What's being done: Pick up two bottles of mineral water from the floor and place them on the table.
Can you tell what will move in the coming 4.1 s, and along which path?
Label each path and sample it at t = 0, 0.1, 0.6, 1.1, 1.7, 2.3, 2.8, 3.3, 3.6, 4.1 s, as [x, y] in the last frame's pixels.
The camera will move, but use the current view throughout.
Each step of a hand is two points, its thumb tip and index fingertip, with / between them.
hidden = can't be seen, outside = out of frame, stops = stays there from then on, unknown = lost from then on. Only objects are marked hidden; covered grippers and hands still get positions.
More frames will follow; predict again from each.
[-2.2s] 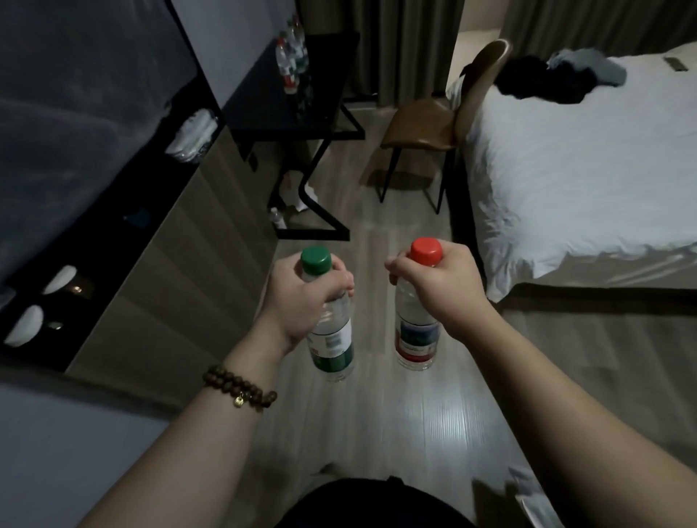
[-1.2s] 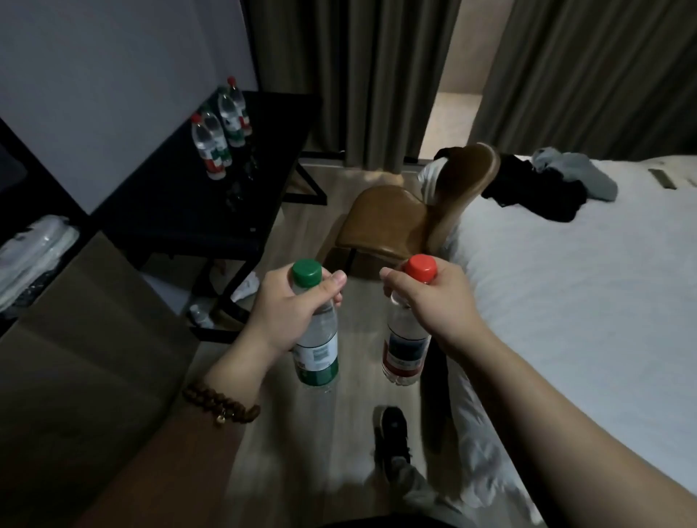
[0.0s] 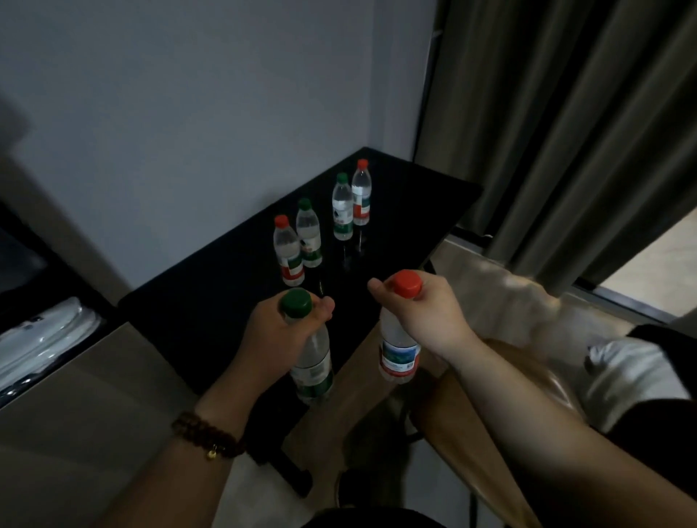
green-capped water bottle: [309, 353] [313, 322] [334, 250] [360, 218] [396, 182] [387, 185] [385, 191] stops
red-capped water bottle: [401, 332] [394, 298] [397, 227] [395, 186] [416, 149] [414, 154] [415, 154] [417, 149] stops
left hand: [328, 301]/[327, 311] [336, 275]/[331, 287] [356, 206]/[349, 214] [378, 176]/[372, 185] [413, 148]/[403, 157] [399, 156]/[388, 160] [396, 162]/[385, 166] [401, 167]/[382, 163] [394, 149]/[367, 136] [345, 151]/[322, 145]
right hand: [373, 281]/[389, 300] [371, 258]/[387, 277] [376, 193]/[396, 214] [374, 171]/[388, 186] [393, 148]/[395, 153] [396, 160]/[394, 158] [398, 162]/[396, 160] [399, 155]/[395, 153] [391, 135]/[386, 133] [352, 137]/[339, 128]

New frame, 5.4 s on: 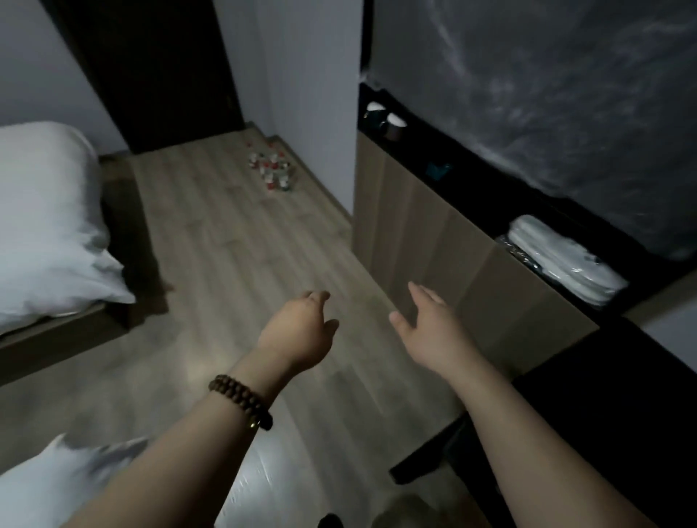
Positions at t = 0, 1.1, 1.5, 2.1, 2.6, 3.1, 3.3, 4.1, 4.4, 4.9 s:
left hand: [335, 316]/[325, 289] [201, 132]/[196, 126] [175, 91]/[176, 89] [174, 72]/[176, 71] [183, 53]/[185, 53] [204, 53]/[209, 55] [207, 50]/[213, 53] [241, 135]/[244, 137] [253, 145]/[254, 146] [259, 146]/[261, 145]
right hand: [393, 312]/[413, 281] [239, 131]/[251, 126] [203, 93]/[217, 91] [204, 85]/[215, 86] [209, 63]/[215, 67] [218, 57]/[225, 62] [216, 60]/[226, 63] [249, 149]/[259, 153] [259, 162]/[272, 164] [267, 167]/[270, 172]

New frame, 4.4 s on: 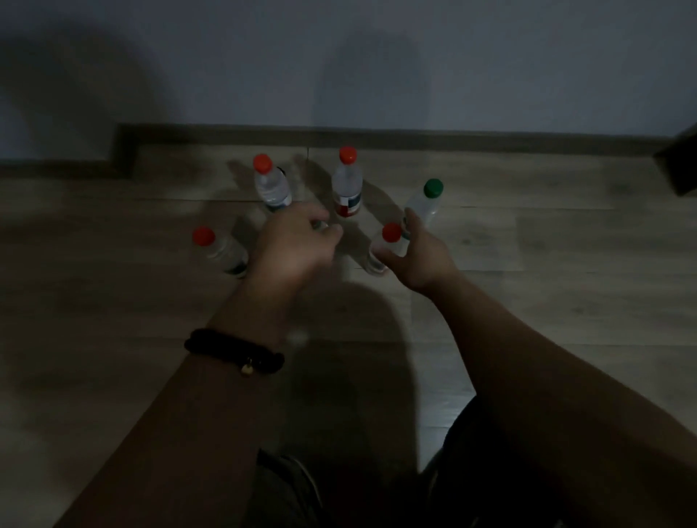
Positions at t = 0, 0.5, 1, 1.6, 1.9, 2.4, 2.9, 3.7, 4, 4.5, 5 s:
green-capped water bottle: [321, 232] [321, 232] [318, 241] [319, 240] [322, 243] [336, 225] [342, 257] hidden hidden hidden hidden
red-capped water bottle: [383, 249] [381, 249] [391, 225] [418, 218] [416, 211] [426, 242] [432, 262] hidden hidden hidden hidden
left hand: [338, 226]/[334, 224] [316, 205]/[313, 195] [326, 238]/[302, 210] [332, 220]/[320, 225] [336, 215]/[327, 223] [337, 151]/[341, 171] [381, 167]/[374, 189] unknown
right hand: [373, 249]/[404, 211] [371, 234]/[382, 237] [382, 207]/[391, 206] [421, 181]/[415, 173] [424, 175]/[411, 151] [429, 146]/[416, 171] [403, 183]/[405, 192] unknown

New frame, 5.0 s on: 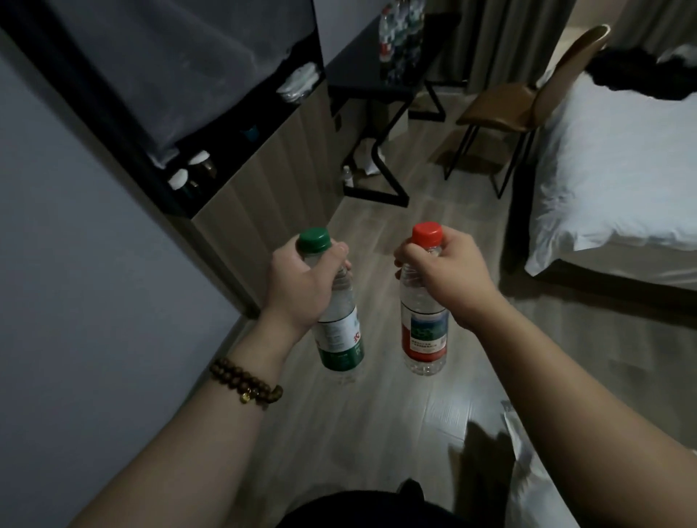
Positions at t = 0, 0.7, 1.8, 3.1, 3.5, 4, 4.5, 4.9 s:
green-capped water bottle: [334, 311] [403, 172] [418, 71] [422, 24] [413, 21] [411, 26] [417, 24] [414, 31]
red-capped water bottle: [425, 305] [466, 132] [464, 16] outside outside outside outside outside
left hand: [339, 247]/[339, 255] [421, 97]/[419, 101] [432, 8]/[431, 10] outside outside outside outside outside
right hand: [398, 249]/[400, 252] [454, 108]/[456, 112] [456, 7]/[458, 11] outside outside outside outside outside

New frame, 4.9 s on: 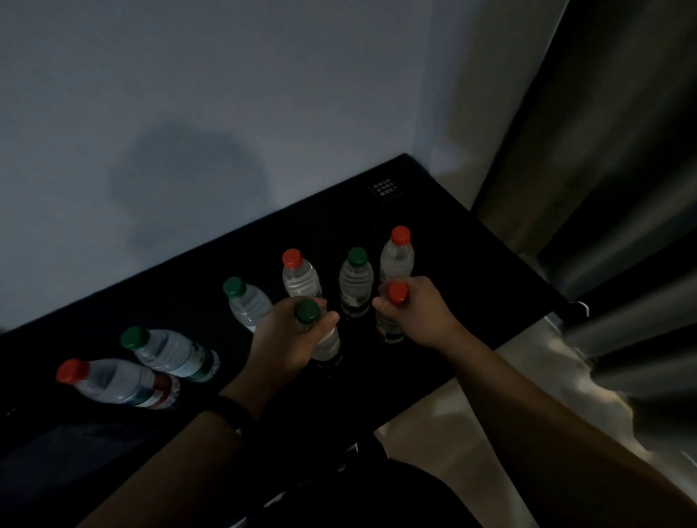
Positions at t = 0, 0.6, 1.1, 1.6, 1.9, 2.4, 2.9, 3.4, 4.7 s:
green-capped water bottle: [321, 336] [328, 329] [325, 334] [336, 325] [336, 325] [336, 325] hidden hidden hidden
left hand: [334, 314]/[324, 307] [346, 311]/[336, 301] [343, 319]/[327, 301] [216, 307]/[205, 296] [65, 422]/[48, 414] outside unknown
right hand: [374, 301]/[382, 298] [373, 310]/[379, 286] [361, 290]/[365, 275] [263, 277]/[271, 272] [125, 360]/[133, 352] outside outside outside unknown

